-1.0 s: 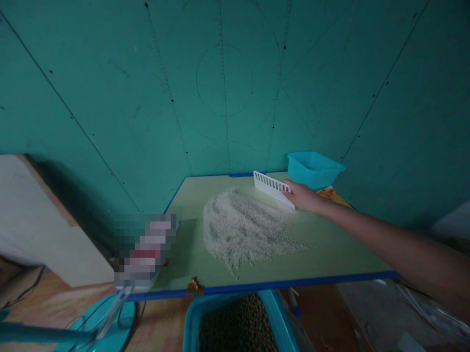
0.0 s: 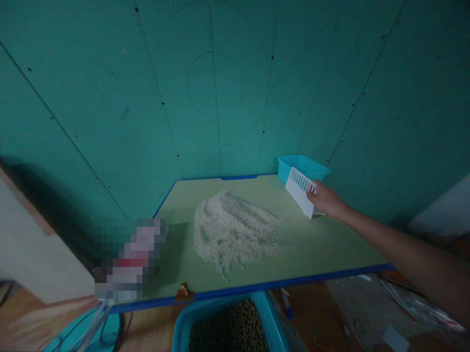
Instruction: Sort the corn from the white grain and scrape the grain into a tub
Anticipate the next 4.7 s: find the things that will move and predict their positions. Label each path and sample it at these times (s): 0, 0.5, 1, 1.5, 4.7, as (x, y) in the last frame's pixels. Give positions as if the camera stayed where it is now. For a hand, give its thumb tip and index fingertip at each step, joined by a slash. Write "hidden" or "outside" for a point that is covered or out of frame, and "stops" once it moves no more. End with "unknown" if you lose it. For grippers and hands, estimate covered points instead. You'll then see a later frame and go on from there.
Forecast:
white slotted plastic scraper: (301, 192) (285, 194) (287, 194) (298, 192) (221, 190)
right hand: (308, 193)/(305, 190) (291, 200)/(287, 198) (296, 196)/(294, 193) (307, 193)/(305, 191) (228, 183)/(229, 181)

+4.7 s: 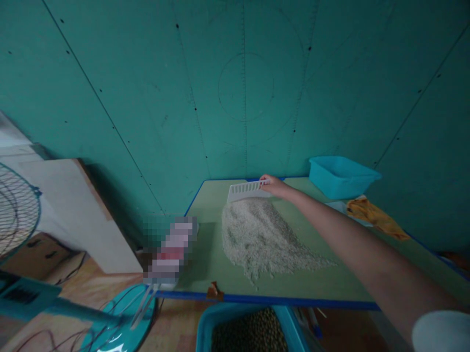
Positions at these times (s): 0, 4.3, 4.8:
white slotted plastic scraper: (248, 193) (330, 273) (285, 245)
pile of white grain: (261, 236) (257, 228) (252, 224)
left hand: (208, 287)/(210, 279) (201, 307)/(209, 298) unknown
right hand: (255, 185)/(255, 183) (358, 265)/(347, 267) (315, 234)/(298, 235)

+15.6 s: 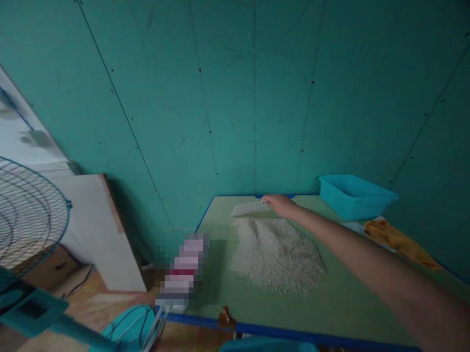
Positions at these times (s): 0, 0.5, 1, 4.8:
white slotted plastic scraper: (250, 208) (269, 205) (282, 221) (367, 307)
turquoise tub with corn: (268, 346) (268, 346) (268, 346) (322, 194)
right hand: (261, 208)/(261, 204) (285, 204)/(284, 202) (303, 223)/(299, 223) (342, 203)/(347, 197)

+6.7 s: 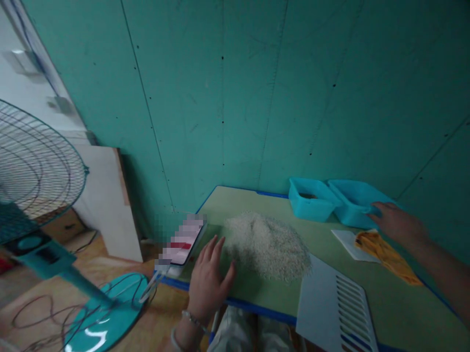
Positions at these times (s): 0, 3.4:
white slotted plastic scraper: (335, 309) (346, 308)
empty turquoise tub: (360, 203) outside
left hand: (230, 261)/(223, 240) outside
right hand: (369, 210)/(368, 210) (372, 339)/(361, 327)

